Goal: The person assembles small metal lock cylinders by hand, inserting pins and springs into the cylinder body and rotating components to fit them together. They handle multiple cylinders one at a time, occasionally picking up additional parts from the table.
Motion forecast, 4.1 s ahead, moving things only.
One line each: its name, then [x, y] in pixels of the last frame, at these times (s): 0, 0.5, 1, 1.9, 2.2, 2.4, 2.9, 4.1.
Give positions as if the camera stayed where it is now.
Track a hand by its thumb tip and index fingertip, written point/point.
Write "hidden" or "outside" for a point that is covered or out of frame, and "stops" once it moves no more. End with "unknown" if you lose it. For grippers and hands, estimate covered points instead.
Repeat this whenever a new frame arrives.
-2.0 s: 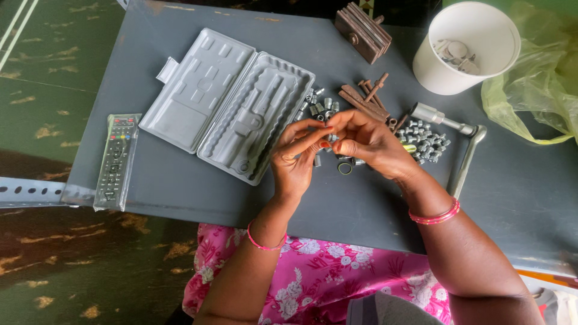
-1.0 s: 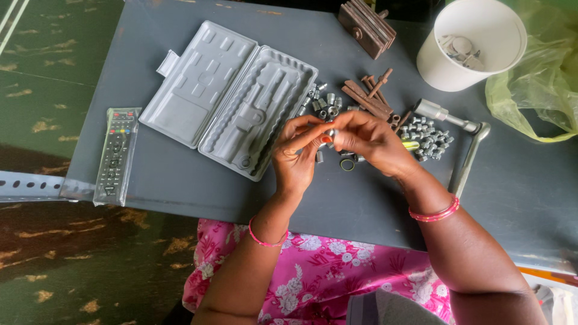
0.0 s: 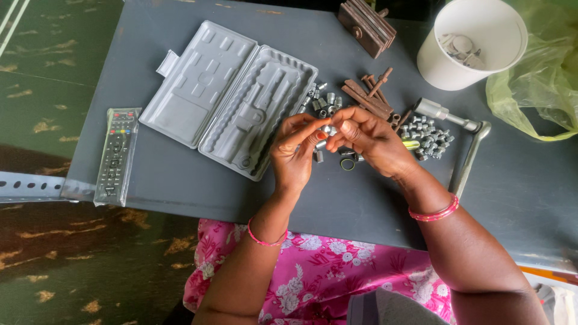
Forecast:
left hand: [323, 132]/[324, 119] [325, 134]/[324, 122] [330, 135]/[331, 124] [326, 132]/[329, 118] [325, 132]/[325, 121] [326, 132]/[325, 120] [321, 128]/[326, 122] [322, 133]/[331, 130]
right hand: [344, 126]/[333, 124] [345, 133]/[333, 127] [349, 131]/[339, 127] [346, 129]/[337, 125] [342, 132]/[335, 123] [343, 133]/[339, 120] [334, 142]/[336, 123] [340, 139]/[341, 126]

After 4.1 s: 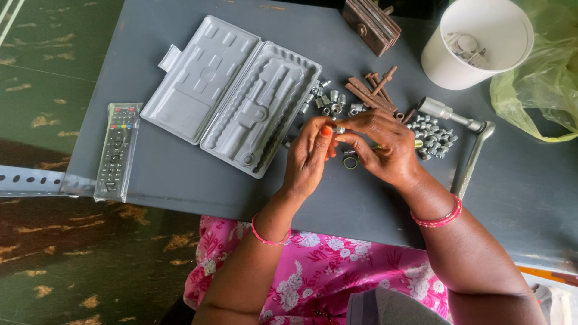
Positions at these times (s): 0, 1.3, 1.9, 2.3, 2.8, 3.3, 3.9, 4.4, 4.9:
small silver bolt with nut: [338, 130] [338, 125] [337, 132] [334, 134] [335, 133] [338, 135] [475, 134] [452, 176] [448, 171]
left hand: [326, 132]/[334, 129] [335, 137]/[340, 132] [329, 132]/[339, 133] [325, 131]/[337, 138] [324, 132]/[337, 141] [324, 135]/[341, 140] [318, 130]/[335, 139] [326, 135]/[339, 145] [327, 134]/[339, 145]
right hand: [344, 138]/[345, 125] [345, 137]/[351, 124] [341, 144]/[344, 131] [341, 144]/[343, 131] [341, 149]/[341, 137] [338, 148]/[339, 131] [475, 150]/[483, 140] [461, 183]/[461, 173] [459, 175]/[463, 163]

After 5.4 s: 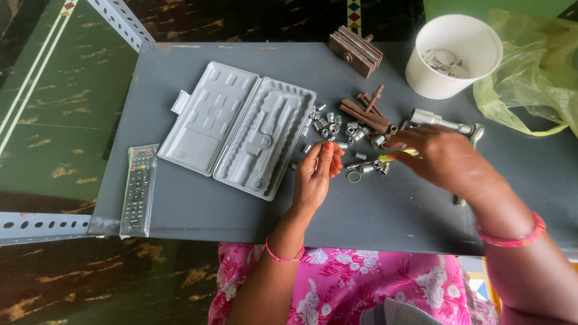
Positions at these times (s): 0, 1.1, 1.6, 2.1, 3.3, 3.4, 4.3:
left hand: [329, 146]/[341, 154] outside [473, 295]/[506, 289] [318, 135]/[320, 125] [346, 154]/[339, 135] [344, 147]/[338, 129] [308, 134]/[309, 112]
right hand: [393, 156]/[390, 142] [354, 144]/[347, 136] [368, 135]/[364, 128] [363, 139]/[356, 126] [359, 144]/[353, 131] [360, 143]/[354, 131] [366, 128]/[361, 117]

